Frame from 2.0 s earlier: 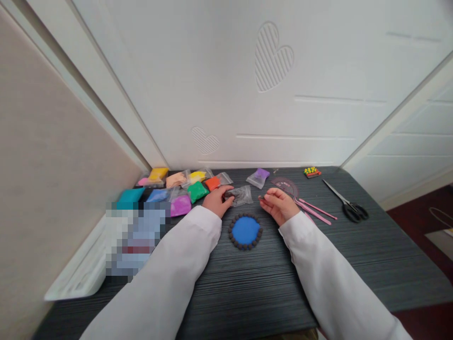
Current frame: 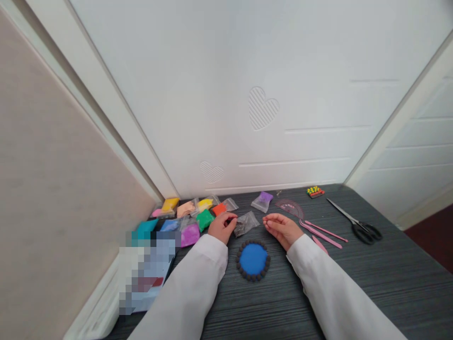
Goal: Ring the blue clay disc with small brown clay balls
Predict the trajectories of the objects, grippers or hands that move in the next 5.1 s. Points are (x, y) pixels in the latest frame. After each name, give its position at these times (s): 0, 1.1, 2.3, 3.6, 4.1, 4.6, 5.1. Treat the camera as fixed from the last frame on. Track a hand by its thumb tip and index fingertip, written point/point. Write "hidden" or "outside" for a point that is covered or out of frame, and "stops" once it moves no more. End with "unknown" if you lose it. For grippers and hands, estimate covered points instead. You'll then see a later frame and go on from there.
small brown clay ball: hidden hidden (276, 222) (272, 254) (270, 256) stops
left hand: (236, 219)/(237, 217) (230, 220)/(231, 213) (229, 221)/(230, 219) (257, 264)/(261, 253) (263, 269)/(267, 260) stops
right hand: (268, 223)/(269, 218) (270, 221)/(270, 217) (272, 215)/(271, 213) (278, 256)/(275, 256) (276, 259)/(271, 256) stops

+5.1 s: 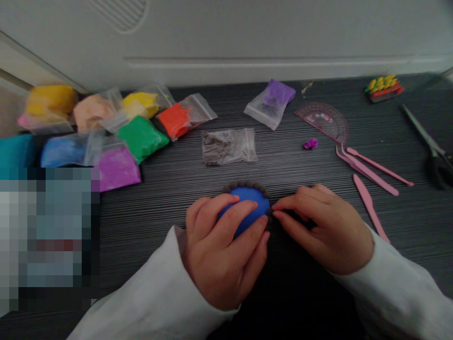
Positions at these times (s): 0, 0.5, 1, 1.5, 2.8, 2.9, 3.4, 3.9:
left hand: (262, 235)/(271, 224) (263, 239)/(272, 221) (264, 238)/(272, 223) (262, 241)/(270, 221) (224, 200)/(231, 181) (223, 198)/(229, 181) stops
right hand: (279, 217)/(273, 213) (279, 217)/(271, 212) (278, 216)/(272, 212) (282, 215)/(271, 202) (283, 212)/(271, 194) (281, 213)/(270, 196) stops

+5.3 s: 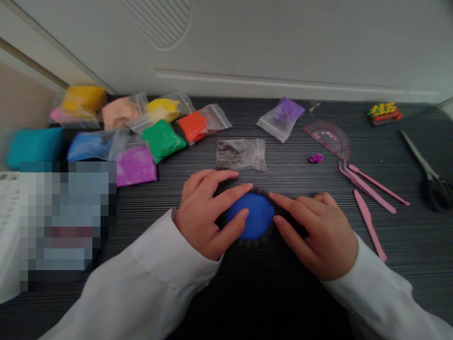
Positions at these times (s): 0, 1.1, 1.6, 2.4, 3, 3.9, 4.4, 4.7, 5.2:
left hand: (242, 213)/(250, 188) (247, 217)/(252, 185) (245, 216)/(252, 189) (245, 216)/(251, 189) (242, 210)/(245, 189) (215, 201)/(219, 196) (216, 213)/(218, 210) (220, 214)/(218, 211) (224, 213)/(218, 207)
right hand: (279, 222)/(269, 196) (271, 220)/(265, 188) (265, 221)/(260, 189) (265, 220)/(261, 185) (266, 220)/(261, 187) (319, 199)/(308, 190) (269, 234)/(253, 216) stops

